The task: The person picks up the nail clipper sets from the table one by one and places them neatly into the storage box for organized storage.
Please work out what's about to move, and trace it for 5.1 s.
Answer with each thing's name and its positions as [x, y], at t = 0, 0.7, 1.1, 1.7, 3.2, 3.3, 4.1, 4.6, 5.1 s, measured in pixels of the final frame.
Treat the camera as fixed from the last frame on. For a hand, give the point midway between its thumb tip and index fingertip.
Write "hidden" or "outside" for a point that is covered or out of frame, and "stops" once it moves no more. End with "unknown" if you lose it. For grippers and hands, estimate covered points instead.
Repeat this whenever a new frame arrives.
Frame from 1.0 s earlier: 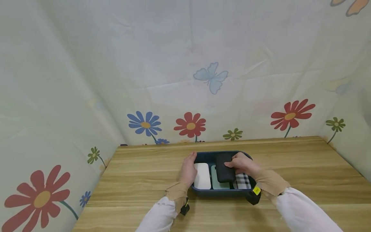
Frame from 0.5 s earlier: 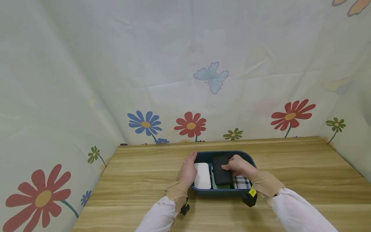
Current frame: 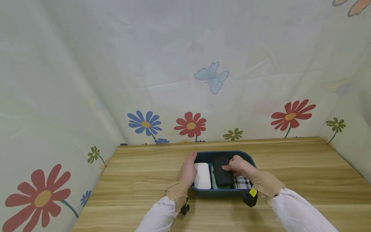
right hand: [226, 167] [226, 164] [226, 164] [227, 166] [220, 160] [219, 161] [217, 159] [216, 161] [215, 162]

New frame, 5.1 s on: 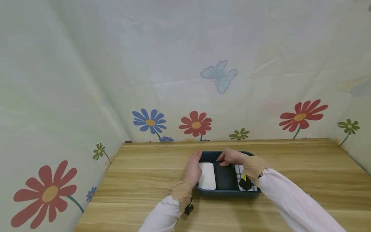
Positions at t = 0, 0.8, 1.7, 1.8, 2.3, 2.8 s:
right hand: [220, 162] [221, 162] [222, 163] [222, 163] [225, 158] [239, 152]

